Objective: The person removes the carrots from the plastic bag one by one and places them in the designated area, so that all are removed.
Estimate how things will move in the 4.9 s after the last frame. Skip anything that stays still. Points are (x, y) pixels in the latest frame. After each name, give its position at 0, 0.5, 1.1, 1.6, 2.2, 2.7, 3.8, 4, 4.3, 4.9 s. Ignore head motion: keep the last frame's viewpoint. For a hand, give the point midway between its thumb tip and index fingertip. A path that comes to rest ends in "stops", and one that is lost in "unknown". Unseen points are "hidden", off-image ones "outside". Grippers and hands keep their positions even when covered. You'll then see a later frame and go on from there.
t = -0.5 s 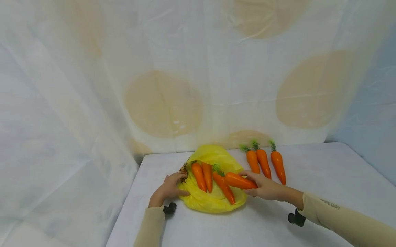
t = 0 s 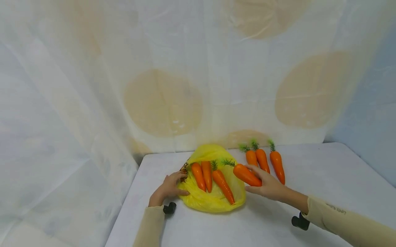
orange carrot with green top: (247, 176) (258, 170) (286, 158) (294, 158) (293, 162) (289, 158) (283, 156) (287, 157) stops
right hand: (244, 176) (255, 168) (281, 154) (291, 155) (293, 160) (290, 157) (285, 156) (288, 157) (290, 159) (293, 162)

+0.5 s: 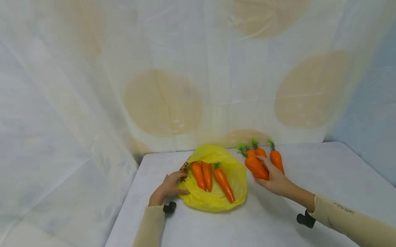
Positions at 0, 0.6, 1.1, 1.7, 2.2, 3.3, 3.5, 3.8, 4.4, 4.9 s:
orange carrot with green top: (257, 169) (286, 158) (294, 157) (292, 161) (289, 157) (283, 155) (286, 156) (288, 159) stops
right hand: (255, 167) (281, 153) (291, 155) (293, 160) (290, 157) (285, 155) (288, 156) (290, 158) (292, 161) (292, 161)

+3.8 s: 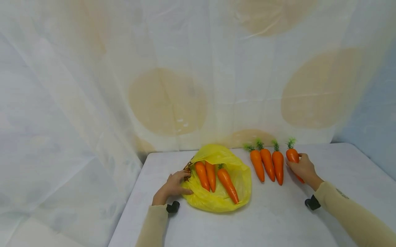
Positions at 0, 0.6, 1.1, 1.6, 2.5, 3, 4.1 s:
orange carrot with green top: (294, 161) (293, 161) (293, 163) (297, 165) stops
right hand: (296, 160) (298, 162) (298, 162) (301, 161) (297, 154) (287, 155) (257, 161)

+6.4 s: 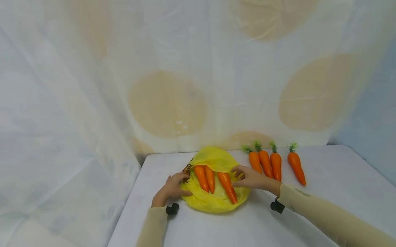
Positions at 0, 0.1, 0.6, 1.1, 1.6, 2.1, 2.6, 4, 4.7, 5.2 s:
orange carrot with green top: (227, 187) (227, 187) (227, 187) (225, 184) (224, 183) (222, 180) (227, 180) (263, 172) (272, 177) (272, 181)
right hand: (232, 179) (231, 180) (228, 180) (224, 178) (222, 180) (218, 177) (223, 178) (259, 169) (272, 175) (273, 182)

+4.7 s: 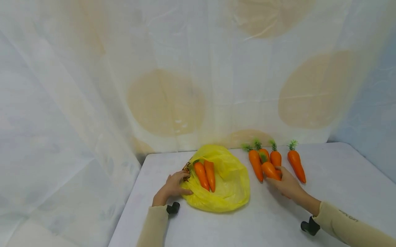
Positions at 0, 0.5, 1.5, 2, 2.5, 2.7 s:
orange carrot with green top: (272, 175) (272, 179) (269, 187) stops
right hand: (272, 173) (273, 180) (270, 180) (271, 172) (262, 161) (256, 157)

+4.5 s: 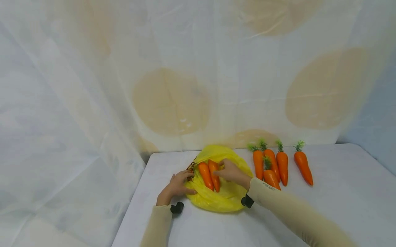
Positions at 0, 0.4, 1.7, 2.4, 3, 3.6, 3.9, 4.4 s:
orange carrot with green top: (215, 175) (214, 175) (220, 172) (222, 181) (229, 181) (235, 177) (240, 178) (247, 176)
right hand: (217, 169) (213, 172) (219, 172) (222, 185) (226, 182) (230, 179) (235, 178) (243, 177)

